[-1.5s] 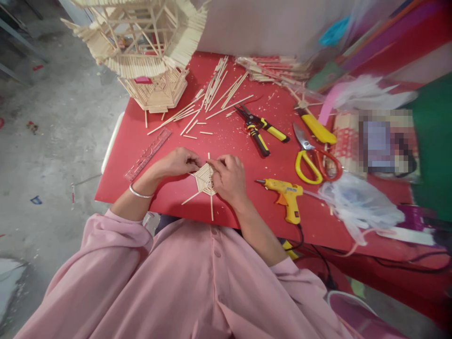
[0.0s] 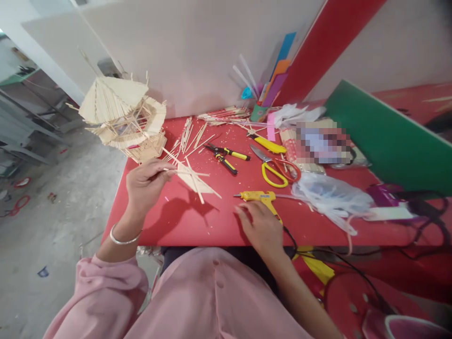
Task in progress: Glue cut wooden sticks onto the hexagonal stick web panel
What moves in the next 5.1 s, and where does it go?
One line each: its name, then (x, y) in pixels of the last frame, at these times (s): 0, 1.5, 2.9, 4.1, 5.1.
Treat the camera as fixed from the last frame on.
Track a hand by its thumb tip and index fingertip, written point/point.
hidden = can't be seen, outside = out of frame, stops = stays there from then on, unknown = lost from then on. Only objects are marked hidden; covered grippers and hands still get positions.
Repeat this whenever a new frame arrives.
hexagonal stick web panel: (194, 180) (204, 171) (203, 172) stops
yellow hot glue gun: (261, 199) (256, 173) (252, 175) (253, 173) (231, 172)
left hand: (175, 171)/(176, 172) (190, 196)/(200, 192) (191, 194)/(198, 191) stops
right hand: (238, 208)/(240, 206) (261, 184)/(269, 167) (263, 182)/(265, 171) (259, 181)/(260, 171) (242, 181)/(239, 165)

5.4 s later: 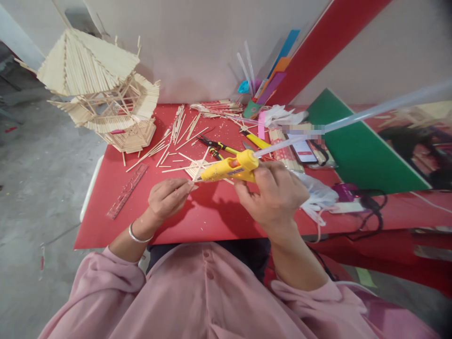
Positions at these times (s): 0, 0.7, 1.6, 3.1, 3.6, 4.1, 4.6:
hexagonal stick web panel: (199, 169) (212, 168) (217, 182) (214, 186) stops
yellow hot glue gun: (234, 168) (270, 157) (274, 157) (264, 163) (245, 165) stops
left hand: (190, 188)/(195, 185) (194, 174)/(193, 179) (198, 174)/(196, 179) (201, 172)/(195, 178) (205, 172)/(198, 176) (205, 170)/(198, 176) (201, 168)/(195, 176)
right hand: (245, 177)/(247, 162) (274, 169)/(283, 151) (279, 168)/(289, 150) (268, 174)/(274, 161) (256, 174)/(257, 162) stops

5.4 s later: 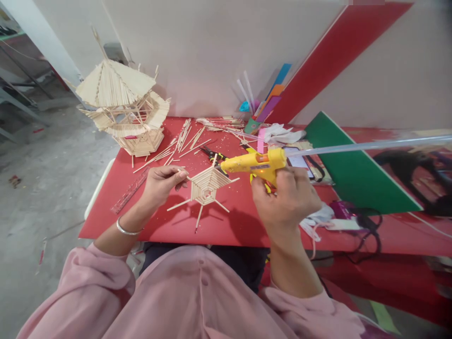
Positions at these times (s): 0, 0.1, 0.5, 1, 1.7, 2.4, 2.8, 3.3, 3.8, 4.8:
hexagonal stick web panel: (206, 187) (206, 187) (205, 188) (201, 187) (188, 197) (188, 199) (190, 198) (189, 200) (187, 202) (186, 200)
yellow hot glue gun: (259, 164) (260, 163) (254, 164) (249, 168) (254, 214) (250, 205) stops
left hand: (190, 173)/(187, 178) (190, 173)/(186, 178) (190, 174)/(185, 179) (186, 173)/(180, 176) (190, 178)/(182, 183) (171, 199)/(172, 197) (174, 186)/(173, 190) (167, 169)/(170, 171) (166, 165)/(166, 170) (177, 165)/(174, 166)
right hand: (263, 177)/(266, 169) (263, 176)/(268, 166) (260, 176)/(262, 167) (245, 178)/(261, 169) (240, 221)/(255, 223) (210, 211)/(213, 211) (212, 208)/(215, 210) (211, 211)/(211, 213) (208, 208)/(209, 210) (257, 180)/(262, 175)

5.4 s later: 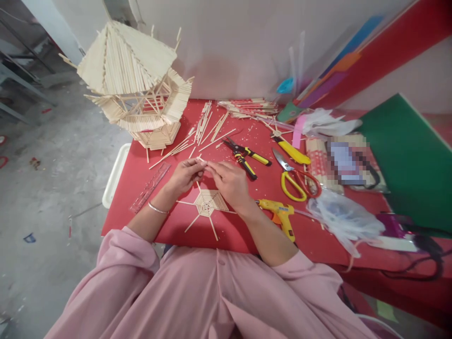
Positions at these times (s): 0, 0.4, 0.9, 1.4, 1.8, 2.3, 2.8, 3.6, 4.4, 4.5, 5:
short wooden stick: (203, 163) (203, 164) (200, 175) (210, 169) (217, 161) (216, 160) (214, 160) (216, 160) (215, 159) (214, 159) (220, 161)
left hand: (210, 162)/(204, 166) (205, 160)/(203, 163) (197, 171)/(202, 174) (210, 161)/(205, 168) (218, 160)/(215, 159) (218, 159)/(214, 161) (214, 161)/(214, 165) (219, 158)/(212, 164) (211, 157)/(210, 163) (211, 157)/(209, 162) (214, 159)/(213, 157)
right hand: (208, 168)/(202, 165) (209, 170)/(205, 173) (203, 182)/(201, 189) (206, 168)/(211, 180) (215, 164)/(212, 174) (216, 162)/(215, 178) (212, 162)/(211, 173) (214, 164)/(210, 170) (216, 169)/(210, 169) (216, 165)/(210, 168) (224, 165)/(220, 167)

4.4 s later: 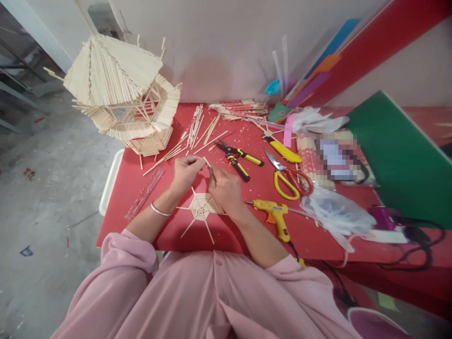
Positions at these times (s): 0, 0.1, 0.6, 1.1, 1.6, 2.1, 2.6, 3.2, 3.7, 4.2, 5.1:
short wooden stick: (207, 163) (206, 163) (212, 165) (210, 187) (204, 192) (204, 193) (191, 197) (190, 201) stops
left hand: (203, 162)/(202, 168) (203, 162)/(201, 166) (207, 163)/(205, 161) (202, 185)/(204, 189) (197, 189)/(199, 192) (198, 189)/(198, 192) (185, 197)/(183, 201) (184, 204)/(183, 208) stops
right hand: (210, 172)/(204, 172) (208, 169)/(203, 172) (217, 168)/(213, 170) (219, 184)/(216, 180) (220, 201)/(217, 202) (220, 201)/(217, 200) (223, 219)/(230, 218) (224, 221)/(229, 225) stops

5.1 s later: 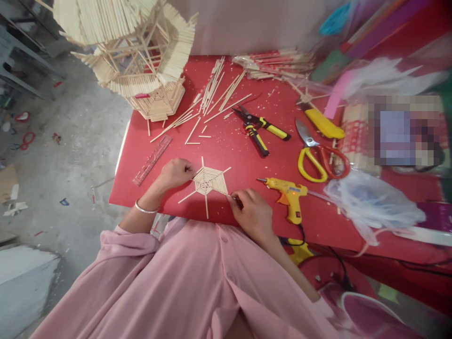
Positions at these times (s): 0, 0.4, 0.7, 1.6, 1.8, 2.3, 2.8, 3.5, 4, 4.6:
scissors with yellow and red handles: (316, 153) (316, 153) (316, 153) (317, 147) (247, 179) (224, 176) (224, 171) (222, 157) stops
short wooden stick: (197, 172) (197, 173) (197, 173) (194, 161) (204, 155) (206, 154) (206, 149) (206, 135) stops
left hand: (191, 175)/(187, 178) (191, 175)/(189, 178) (191, 174)/(188, 178) (190, 163)/(189, 167) (202, 160)/(200, 160) (206, 158)/(208, 160) (206, 149)/(211, 154) (207, 138)/(210, 137) stops
right hand: (230, 196)/(233, 200) (229, 195)/(233, 199) (233, 192)/(236, 192) (292, 152)/(313, 134) (238, 180)/(248, 155) (215, 177)/(221, 159) (212, 172)/(218, 158) (211, 158)/(218, 145) (210, 155)/(214, 151) (213, 154)/(215, 155)

